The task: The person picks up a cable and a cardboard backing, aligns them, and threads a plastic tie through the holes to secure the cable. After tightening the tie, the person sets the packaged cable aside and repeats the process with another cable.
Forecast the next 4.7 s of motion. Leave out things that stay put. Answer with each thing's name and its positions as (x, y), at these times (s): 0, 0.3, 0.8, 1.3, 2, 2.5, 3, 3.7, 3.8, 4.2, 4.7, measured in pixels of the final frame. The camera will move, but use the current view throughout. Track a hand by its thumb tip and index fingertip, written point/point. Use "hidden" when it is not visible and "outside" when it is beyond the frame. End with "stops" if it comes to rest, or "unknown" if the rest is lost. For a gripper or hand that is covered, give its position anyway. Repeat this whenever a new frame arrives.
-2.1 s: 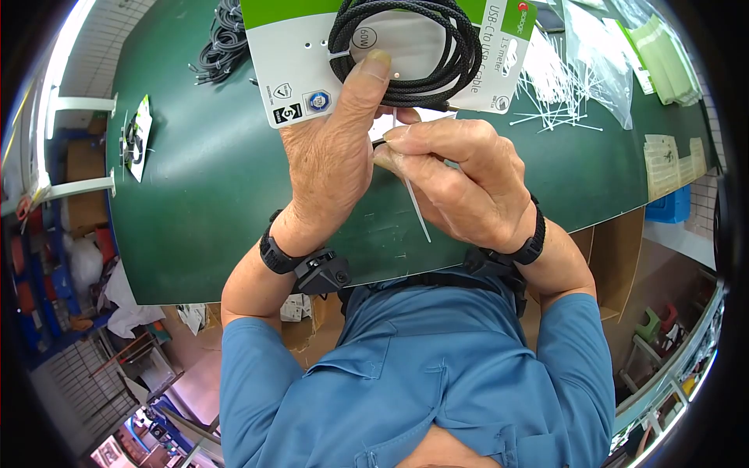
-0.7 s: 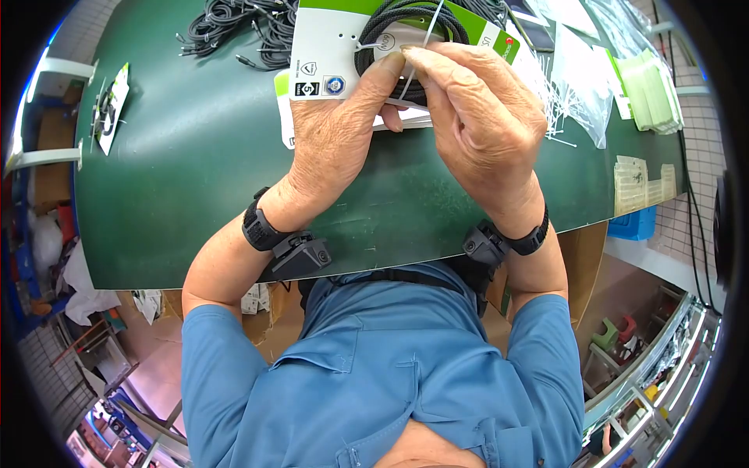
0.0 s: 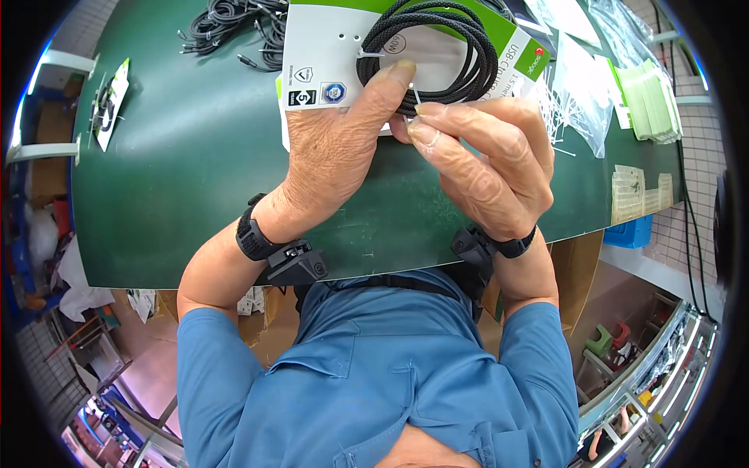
green and white cardboard backing: (410, 56) (408, 53) (410, 56) (407, 56) (413, 48) (408, 47) (456, 99) (455, 98) (450, 95) (489, 124) (460, 103)
coiled black cable: (427, 56) (426, 56) (426, 57) (424, 57) (423, 56) (417, 54) (462, 115) (455, 100) (450, 95) (499, 146) (470, 125)
white plastic zip tie: (415, 103) (417, 104) (419, 103) (412, 101) (411, 92) (414, 93) (418, 147) (413, 135) (416, 131) (443, 168) (429, 145)
left hand: (409, 72)/(398, 55) (410, 73)/(398, 54) (409, 73)/(400, 60) (407, 73)/(399, 59) (402, 80)/(396, 63) (396, 71)/(390, 51) (437, 117)/(425, 67) (439, 104)/(429, 73) (438, 102)/(431, 77) (477, 156)/(467, 111) (450, 131)/(444, 88)
right hand: (428, 149)/(419, 128) (424, 150)/(422, 130) (425, 138)/(423, 121) (424, 127)/(419, 118) (426, 110)/(423, 100) (435, 91)/(441, 83) (485, 132)/(467, 112) (485, 112)/(435, 96) (480, 126)/(445, 96) (477, 114)/(437, 87) (488, 94)/(442, 76)

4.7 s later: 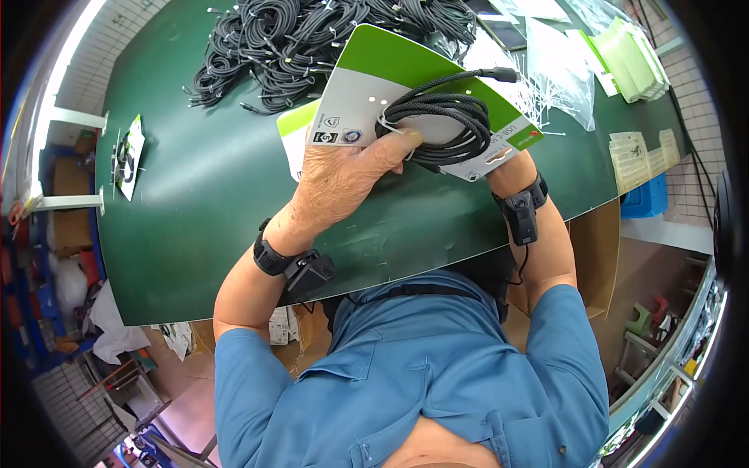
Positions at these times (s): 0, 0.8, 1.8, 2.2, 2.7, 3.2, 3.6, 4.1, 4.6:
green and white cardboard backing: (421, 111) (409, 107) (377, 139) (387, 154) (386, 152) (385, 151) (386, 150) (396, 149) (399, 158)
coiled black cable: (434, 128) (412, 119) (370, 150) (375, 160) (382, 159) (381, 158) (384, 156) (388, 162) (395, 167)
white plastic zip tie: (411, 153) hidden (371, 168) hidden hidden hidden hidden hidden hidden
white plastic zip tie: hidden hidden hidden hidden hidden hidden hidden (445, 88) (419, 91)
left hand: (416, 136)/(406, 101) (406, 131)/(395, 95) (356, 157)/(357, 119) (363, 168)/(359, 149) (365, 163)/(368, 150) (362, 164)/(365, 152) (362, 164)/(365, 152) (362, 166)/(366, 157) (369, 178)/(374, 167)
right hand: (452, 96)/(409, 91) (432, 79)/(422, 84) (410, 133)/(413, 120) (401, 152)/(401, 131) (406, 146)/(412, 128) (405, 145)/(410, 127) (404, 144)/(405, 126) (459, 91)/(465, 86) (426, 96)/(438, 96)

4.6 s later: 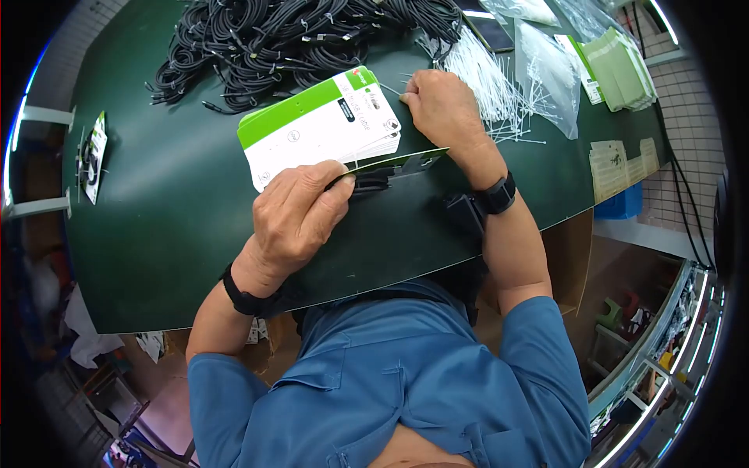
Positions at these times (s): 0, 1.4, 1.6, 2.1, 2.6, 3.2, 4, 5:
green and white cardboard backing: (372, 171) (395, 183) (392, 181) (392, 180) (396, 191) (398, 195) stops
coiled black cable: (367, 181) (387, 195) (385, 192) (384, 191) (387, 201) (388, 204) stops
white plastic zip tie: (396, 91) (420, 101) (414, 98) (411, 104) (384, 140) (381, 156) (380, 166) (378, 182)
left hand: (339, 191)/(344, 182) (361, 199)/(367, 189) (360, 196)/(364, 188) (359, 195)/(363, 187) (363, 202)/(364, 196) (366, 205)/(366, 201) (363, 212)/(363, 208) (362, 210)/(363, 204)
right hand: (403, 97)/(416, 97) (414, 81)/(407, 80) (409, 84)/(399, 78) (403, 93)/(402, 92) (376, 116)/(384, 121) (372, 136)/(381, 140) (366, 157)/(375, 157) (372, 175)/(379, 170)

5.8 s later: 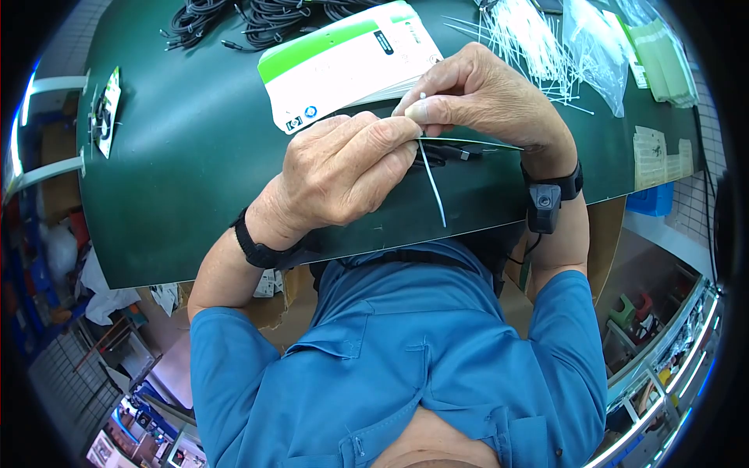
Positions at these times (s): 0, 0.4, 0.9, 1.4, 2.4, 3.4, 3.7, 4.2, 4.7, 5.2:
green and white cardboard backing: (433, 143) (433, 142) (424, 155) (411, 166) (405, 167) (395, 160) (386, 160) (380, 148) (373, 141) (374, 142)
coiled black cable: (427, 156) (428, 154) (411, 162) (404, 168) (402, 165) (393, 159) (383, 158) (378, 148) (371, 141) (372, 143)
white plastic zip tie: hidden hidden hidden (411, 195) (413, 196) (404, 192) (398, 190) (394, 182) (386, 173) (386, 174)
white plastic zip tie: (426, 161) (423, 158) (424, 122) (406, 106) (379, 104) (402, 116) (397, 152) (384, 115) stops
left hand: (398, 150)/(402, 143) (403, 147)/(401, 148) (388, 147)/(394, 138) (387, 146)/(387, 132) (380, 147)/(384, 130) (371, 143)/(371, 123) (377, 131)/(381, 109) (354, 128)/(369, 103) (344, 120)/(363, 95) (346, 119)/(359, 99)
right hand: (409, 113)/(399, 108) (411, 113)/(406, 112) (421, 89)/(418, 90) (398, 128)/(399, 112) (368, 108)/(397, 101) (388, 128)/(372, 102) (408, 169)/(376, 151) (398, 157)/(370, 138) (396, 131)/(401, 123) (399, 125)/(397, 124)

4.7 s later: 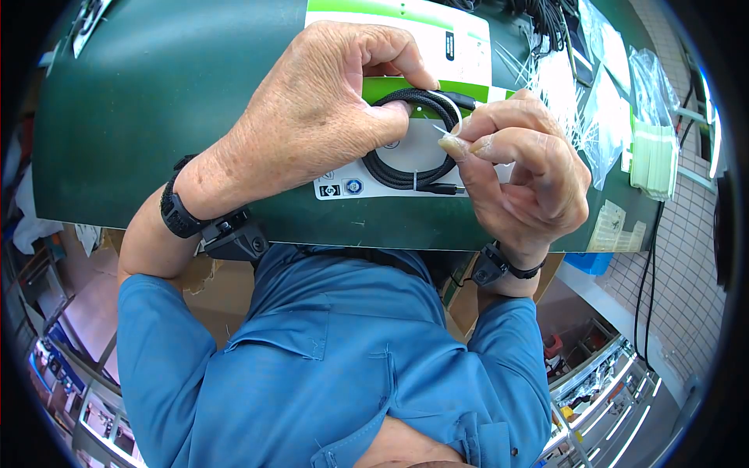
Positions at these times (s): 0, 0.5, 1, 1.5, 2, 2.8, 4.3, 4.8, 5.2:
green and white cardboard backing: (413, 140) (412, 141) (409, 140) (412, 145) (448, 142) (453, 168) (458, 6) (464, 58) (451, 56)
coiled black cable: (411, 139) (410, 141) (405, 139) (407, 143) (419, 142) (427, 166) (422, 37) (446, 90) (436, 89)
white plastic zip tie: (414, 180) (412, 181) (409, 178) (410, 184) (423, 200) (427, 220) (472, 78) (494, 112) hidden
white plastic zip tie: (456, 115) (450, 116) (433, 113) (415, 108) (419, 94) (441, 118) hidden hidden hidden
left hand: (391, 104)/(423, 87) (391, 103)/(416, 88) (390, 106)/(411, 89) (393, 110)/(415, 92) (392, 90)/(428, 73) (392, 128)/(440, 105) (408, 8)/outside (427, 65)/(415, 8) (451, 69)/(495, 25)
right hand: (451, 143)/(478, 145) (450, 137)/(465, 140) (434, 137)/(441, 135) (431, 136)/(430, 133) (525, 80)/(526, 59) (439, 117)/(450, 89) (533, 75)/(515, 28) (502, 81)/(463, 50) (474, 83)/(446, 51)

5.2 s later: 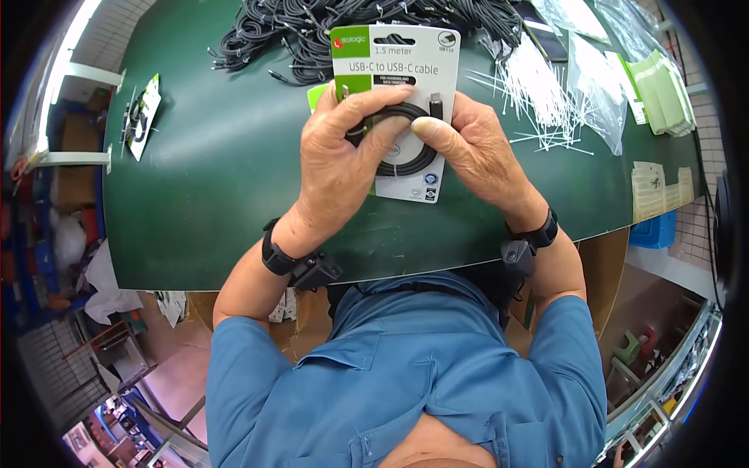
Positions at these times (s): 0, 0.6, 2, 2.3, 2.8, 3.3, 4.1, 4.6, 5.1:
green and white cardboard backing: (396, 113) (431, 88) (403, 114) (386, 119) (386, 120) (406, 136) (359, 139) (355, 108) (358, 107)
coiled black cable: (396, 139) (426, 96) (406, 125) (389, 122) (367, 115) (396, 148) (380, 148) hidden hidden
white plastic zip tie: hidden hidden (386, 153) (369, 153) (356, 140) (379, 163) (341, 67) (290, 51) (307, 54)
white plastic zip tie: hidden (391, 79) (439, 106) (422, 101) (388, 92) (428, 142) (386, 49) (352, 24) (371, 34)
white plastic zip tie: hidden hidden hidden hidden hidden hidden (510, 64) (480, 83) (474, 134)
left hand: (401, 121)/(405, 80) (393, 102)/(359, 51) (378, 116)/(323, 60) (347, 102)/(345, 83) (328, 106)/(334, 80) (358, 133)/(363, 99) (319, 180)/(317, 138) (364, 132)/(343, 112) (373, 144)/(359, 120)
right hand: (413, 125)/(400, 108) (452, 88)/(434, 72) (451, 146)/(447, 112) (428, 134)/(425, 103) (490, 89)/(489, 80) (499, 79)/(505, 80) (506, 64)/(502, 57) (479, 99)/(478, 84) (460, 146)/(471, 143)

